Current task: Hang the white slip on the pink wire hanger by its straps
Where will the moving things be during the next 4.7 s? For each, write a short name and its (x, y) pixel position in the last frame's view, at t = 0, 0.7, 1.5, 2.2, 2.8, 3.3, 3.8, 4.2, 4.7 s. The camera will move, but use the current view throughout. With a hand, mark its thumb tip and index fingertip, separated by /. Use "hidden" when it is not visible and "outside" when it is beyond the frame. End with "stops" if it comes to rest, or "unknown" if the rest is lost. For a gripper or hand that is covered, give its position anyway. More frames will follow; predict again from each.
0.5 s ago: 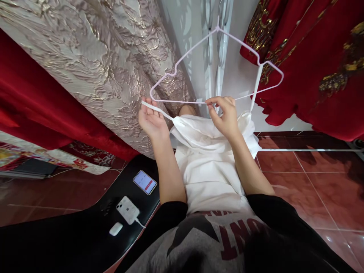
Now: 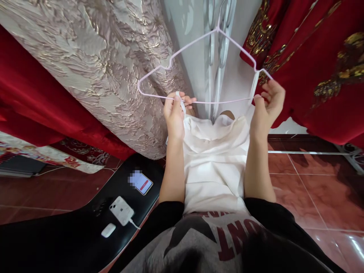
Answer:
pink wire hanger: (213, 72) (212, 73) (221, 71) (219, 73) (217, 72) (217, 72) stops
white slip with straps: (215, 161) (217, 159) (211, 160) (206, 160) (212, 162) (216, 161) (218, 161) (217, 161) (210, 161)
left hand: (178, 93)/(183, 96) (173, 90)/(179, 96) (157, 98)/(166, 95) (176, 81)/(175, 79) (185, 98)/(191, 101) (185, 96)/(192, 100) (185, 97)/(192, 101) (188, 97)/(195, 102) (172, 98)/(176, 99)
right hand: (257, 97)/(265, 84) (285, 63)/(276, 61) (234, 96)/(246, 89) (232, 98)/(245, 86) (227, 99)/(240, 90) (278, 96)/(274, 79) (289, 76)/(290, 68) (271, 72)/(279, 54) (217, 103)/(219, 105)

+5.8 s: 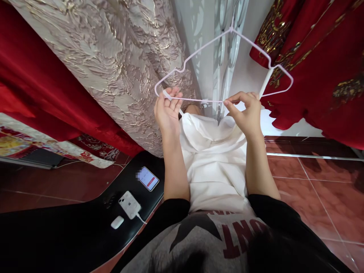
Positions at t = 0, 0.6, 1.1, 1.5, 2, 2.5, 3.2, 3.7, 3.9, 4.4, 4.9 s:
white slip with straps: (216, 161) (218, 161) (221, 159) (217, 161) (213, 159) (213, 160) (219, 161) (224, 159) (223, 160) (218, 160) (216, 160)
left hand: (161, 92)/(171, 91) (159, 89)/(173, 99) (162, 90)/(174, 98) (167, 97)/(173, 96) (166, 82)/(165, 79) (179, 73)/(179, 73) (177, 90)/(183, 92) (175, 90)/(181, 91) (176, 91)/(183, 92) (169, 101)/(162, 99) (189, 85)/(189, 80)
right hand: (225, 102)/(227, 106) (258, 83)/(257, 79) unknown

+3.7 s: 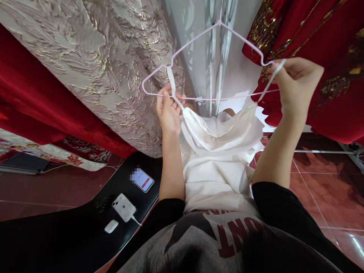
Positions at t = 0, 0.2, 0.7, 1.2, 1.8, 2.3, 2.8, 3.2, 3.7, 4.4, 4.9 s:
pink wire hanger: (218, 67) (218, 67) (218, 67) (222, 70) (210, 67) (209, 69) (212, 68) (227, 67) (224, 68) (218, 67) (219, 68)
white slip with straps: (218, 158) (217, 159) (212, 159) (210, 159) (212, 159) (216, 159) (214, 160) (210, 160) (208, 158) (216, 158) (216, 157)
left hand: (164, 87)/(172, 88) (166, 88)/(173, 89) (160, 99)/(151, 97) (179, 82)/(179, 76) (153, 89)/(169, 89) (162, 88)/(173, 95) (166, 87)/(178, 95) (157, 98)/(150, 92) (175, 71)/(157, 58) (164, 87)/(168, 93) (165, 90)/(168, 93)
right hand: (275, 67)/(273, 67) (264, 70)/(268, 65) (213, 103)/(212, 102) (216, 103)/(214, 104) (213, 106)/(208, 100) (242, 95)/(246, 84) (288, 83)/(288, 78) (233, 94)/(250, 80) (233, 94)/(248, 82) (273, 88)/(260, 82) (272, 72)/(270, 66)

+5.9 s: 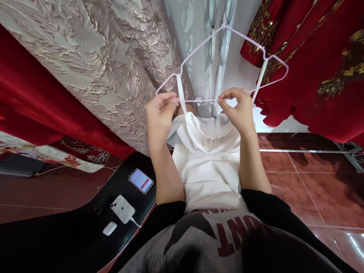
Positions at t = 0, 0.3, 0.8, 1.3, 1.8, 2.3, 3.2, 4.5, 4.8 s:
pink wire hanger: (222, 69) (221, 69) (221, 70) (212, 69) (211, 69) (210, 69) (222, 70) stops
white slip with straps: (208, 159) (209, 159) (207, 160) (215, 160) (216, 160) (216, 159) (208, 159) (212, 159) (213, 158)
left hand: (177, 99)/(179, 95) (186, 91)/(188, 88) (134, 96)/(143, 92) (184, 93)/(183, 93) (184, 95)/(181, 94) (183, 92)/(179, 93) (151, 96)/(138, 86) (194, 100)/(187, 85) (194, 97)/(183, 81)
right hand: (221, 102)/(219, 100) (220, 102)/(218, 102) (220, 101)/(218, 101) (255, 90)/(258, 77) (263, 74)/(256, 65) (306, 87)/(305, 78) (231, 92)/(244, 77) (234, 92)/(237, 83) (229, 94)/(232, 87)

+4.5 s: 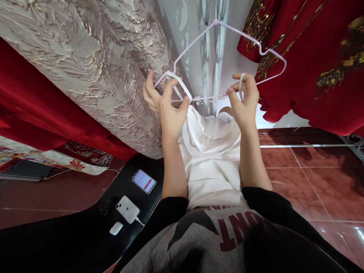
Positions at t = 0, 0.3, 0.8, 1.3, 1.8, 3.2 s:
left hand: (190, 100)/(182, 85) (190, 96)/(178, 81) (190, 97)/(171, 66) (169, 93)/(157, 88) (159, 87)/(167, 90) (173, 93)/(155, 83)
right hand: (230, 89)/(233, 80) (225, 91)/(228, 83) (225, 92)/(226, 85) (235, 87)/(233, 74) (272, 87)/(270, 72) (207, 101)/(205, 100)

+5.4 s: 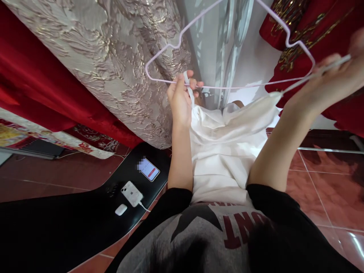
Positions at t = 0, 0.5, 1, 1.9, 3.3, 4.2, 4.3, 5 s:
pink wire hanger: (231, 47) (243, 44) (244, 47) (240, 46) (242, 46) (241, 49) (241, 50) (231, 46)
white slip with straps: (225, 149) (220, 153) (219, 153) hidden (221, 153) stops
left hand: (180, 73)/(192, 75) (161, 87)/(161, 81) (157, 76)/(150, 67) (158, 72)/(169, 73) (158, 73)/(168, 76) (179, 72)/(183, 77) (166, 64)/(176, 59) (182, 76)/(190, 83)
right hand: (289, 33)/(277, 32) (243, 80)/(244, 79) (249, 76)/(253, 77) unknown

